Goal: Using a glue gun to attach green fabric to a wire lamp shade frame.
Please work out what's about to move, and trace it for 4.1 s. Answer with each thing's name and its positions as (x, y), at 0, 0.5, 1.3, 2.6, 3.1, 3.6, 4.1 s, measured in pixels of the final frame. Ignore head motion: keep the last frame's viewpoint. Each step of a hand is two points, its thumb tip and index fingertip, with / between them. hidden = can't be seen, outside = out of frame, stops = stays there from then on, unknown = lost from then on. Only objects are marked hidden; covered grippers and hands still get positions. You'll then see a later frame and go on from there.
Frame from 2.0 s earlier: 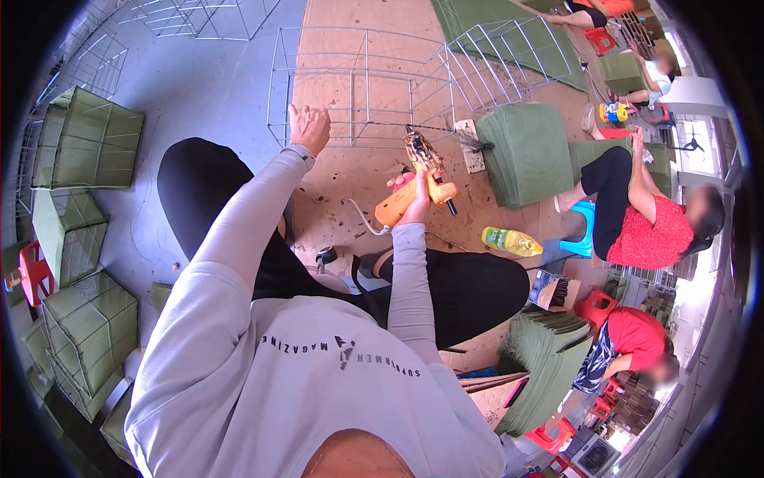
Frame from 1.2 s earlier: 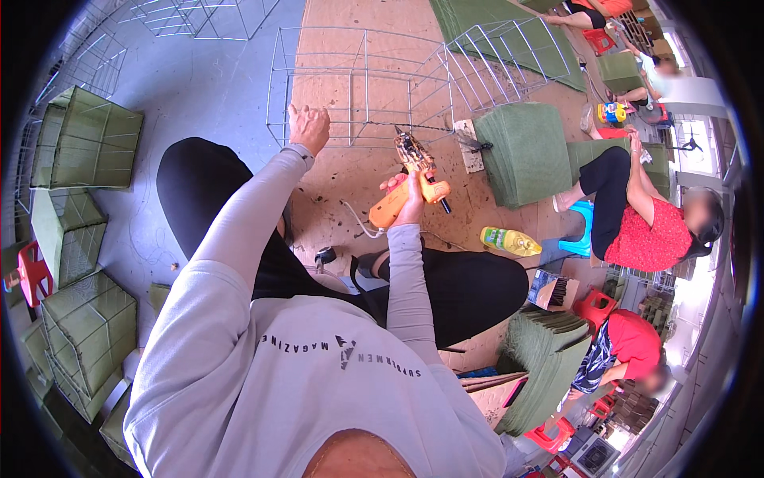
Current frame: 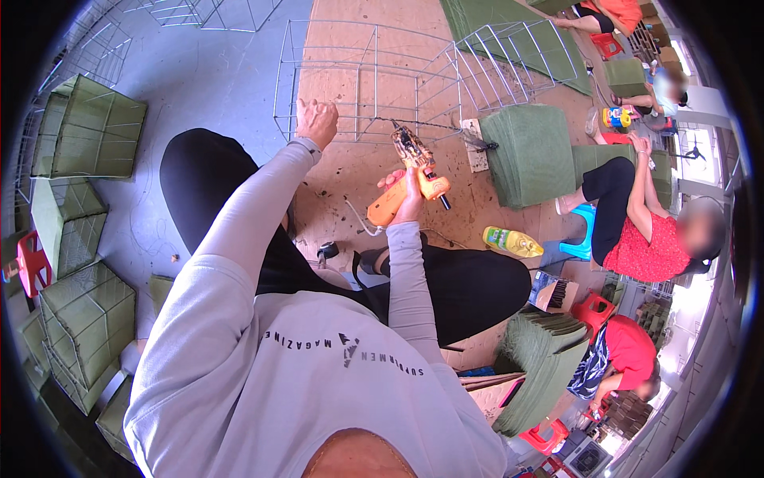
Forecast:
orange hot glue gun: (412, 179) (407, 178) (401, 174) (447, 189) (442, 194) stops
green fabric sheet: hidden hidden hidden hidden (193, 367) (198, 372) (148, 340)
left hand: (328, 117)/(328, 118) (332, 121)/(327, 118) (334, 120)/(328, 117) (317, 126)/(315, 101) (159, 301)/(160, 303) (232, 298)/(235, 304) (111, 287)/(113, 279)
right hand: (413, 169)/(402, 173) (408, 168)/(395, 172) (402, 166)/(388, 172) (427, 174)/(425, 175) (498, 145)/(499, 153) (485, 136)/(490, 141) (491, 162)/(496, 167)

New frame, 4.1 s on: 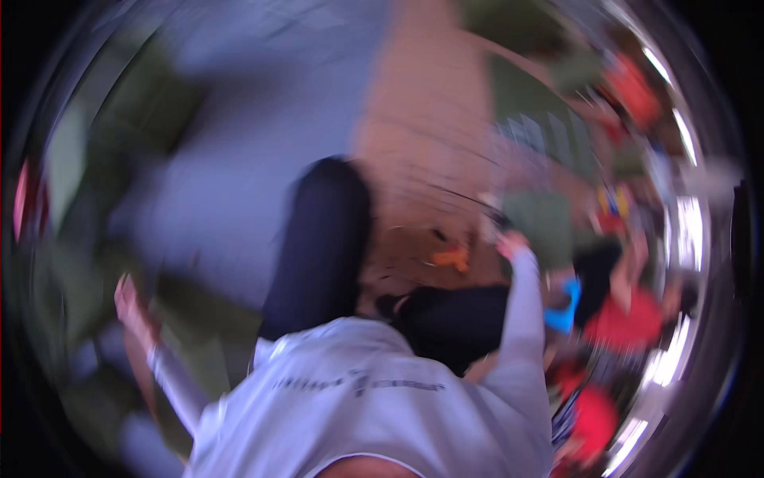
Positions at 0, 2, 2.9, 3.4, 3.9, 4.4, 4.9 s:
green fabric sheet: (167, 347) (402, 42) (573, 52) (476, 121) (518, 126) (460, 110) (537, 102)
left hand: (129, 281)/(129, 272) outside (567, 40)/(560, 35) (420, 147)/(439, 145) (332, 19)/(369, 41) (356, 88)/(359, 89) (407, 16)/(413, 7)
right hand: (498, 235)/(501, 240) (477, 231)/(479, 230) (597, 50)/(596, 43) (511, 155)/(501, 147) (541, 152)/(536, 138) (511, 156)/(511, 152) (571, 146)/(568, 142)

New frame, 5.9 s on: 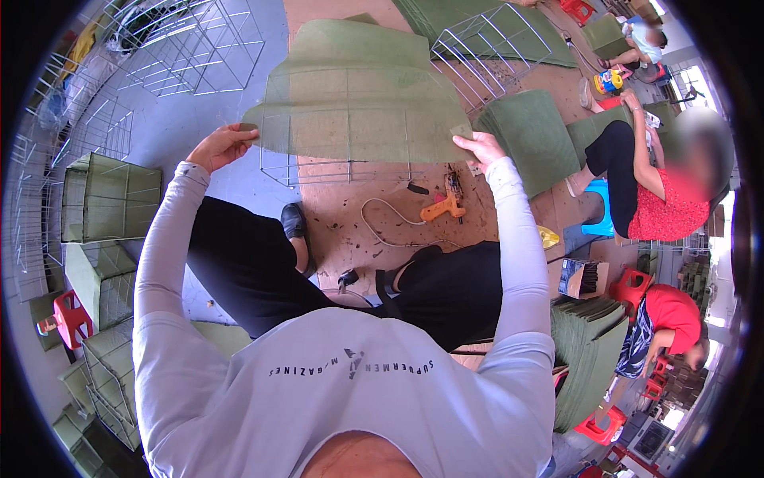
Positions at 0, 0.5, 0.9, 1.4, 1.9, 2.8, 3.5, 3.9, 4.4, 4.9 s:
green fabric sheet: (356, 98) (348, 99) (352, 103) (347, 42) (341, 93) (346, 104) (346, 104) (342, 107) stops
left hand: (252, 127)/(256, 127) (255, 148)/(253, 151) (259, 153)/(259, 154) (246, 78)/(249, 82) (256, 126)/(258, 129) (256, 155)/(256, 155) (258, 162)/(257, 160) stops
right hand: (457, 139)/(455, 134) (449, 144)/(452, 142) (451, 143)/(457, 147) (459, 86)/(465, 91) (457, 123)/(457, 122) (449, 153)/(453, 153) stops

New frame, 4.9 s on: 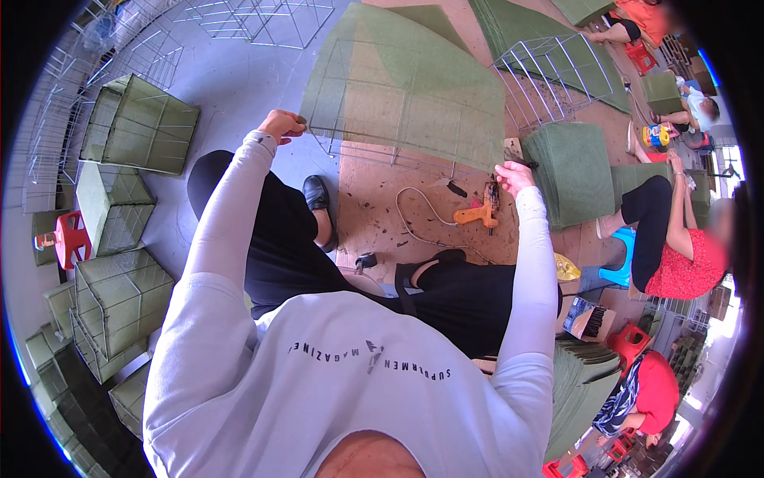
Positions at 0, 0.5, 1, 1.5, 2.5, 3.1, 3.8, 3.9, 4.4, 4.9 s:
left hand: (303, 125)/(304, 121) (302, 127)/(302, 126) (300, 127)/(300, 126) (297, 127)/(298, 126) (298, 130)/(298, 129) (297, 127)/(297, 127) (300, 126)/(299, 129) (289, 120)/(289, 118) (389, 145)/(395, 111) (382, 153)/(393, 118)
right hand: (496, 166)/(498, 166) (496, 167)/(498, 165) (493, 168)/(498, 165) (492, 167)/(496, 166) (490, 167)/(494, 167) (489, 167)/(493, 168) (441, 158)/(443, 138) (437, 157)/(441, 135) (481, 188)/(495, 186) (462, 212)/(460, 229)

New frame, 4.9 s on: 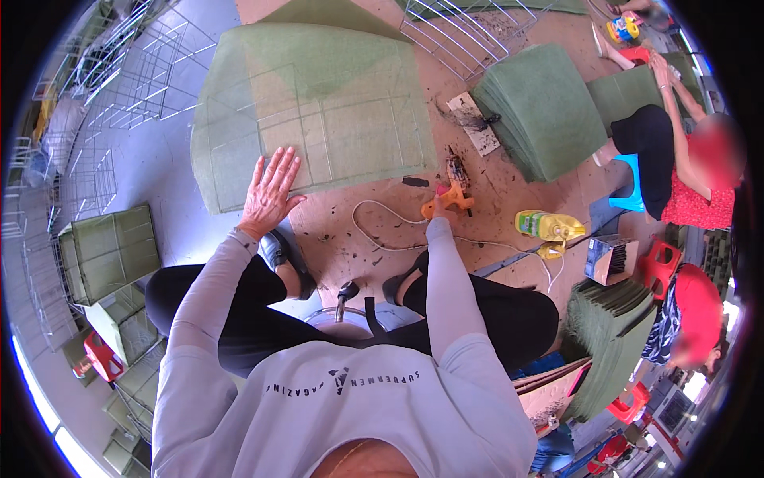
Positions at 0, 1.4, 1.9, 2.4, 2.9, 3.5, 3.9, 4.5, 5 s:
orange hot glue gun: (451, 192) (378, 237) (424, 225) (424, 233) (473, 169) (471, 163) (472, 213) (423, 232) (438, 233)
right hand: (445, 199)/(450, 217) (371, 236)/(372, 236) (418, 222)/(416, 219) (422, 224)/(425, 219) (465, 168)/(469, 157) (462, 161)/(464, 156) (462, 209)/(455, 199) (425, 226)/(410, 226) (443, 223)/(429, 223)

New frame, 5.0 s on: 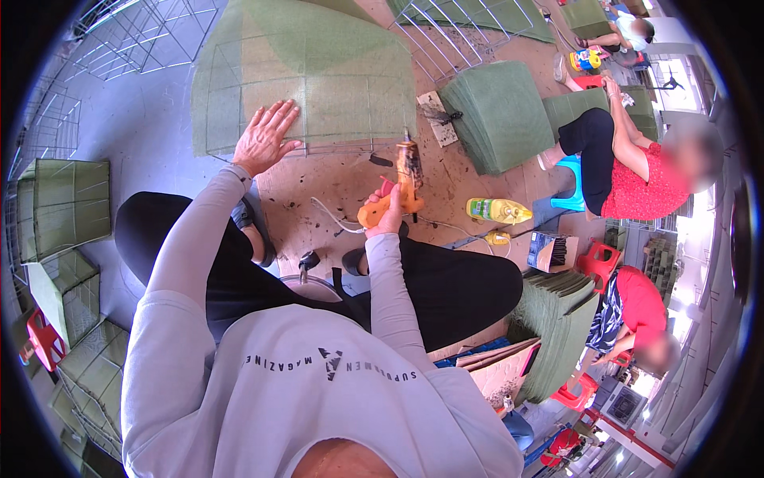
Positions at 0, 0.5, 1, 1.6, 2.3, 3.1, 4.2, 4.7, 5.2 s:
orange hot glue gun: (401, 192) (395, 191) (397, 190) (381, 191) (343, 187) (407, 196) (412, 193) stops
green fabric sheet: (303, 75) hidden hidden hidden (298, 77) hidden (337, 76) (343, 67) (349, 67)
right hand: (404, 186)/(389, 188) (393, 188)/(382, 190) (392, 186)/(382, 189) (375, 187)/(367, 190) (338, 190)/(334, 193) (405, 190)/(392, 193) (386, 193)/(401, 187) stops

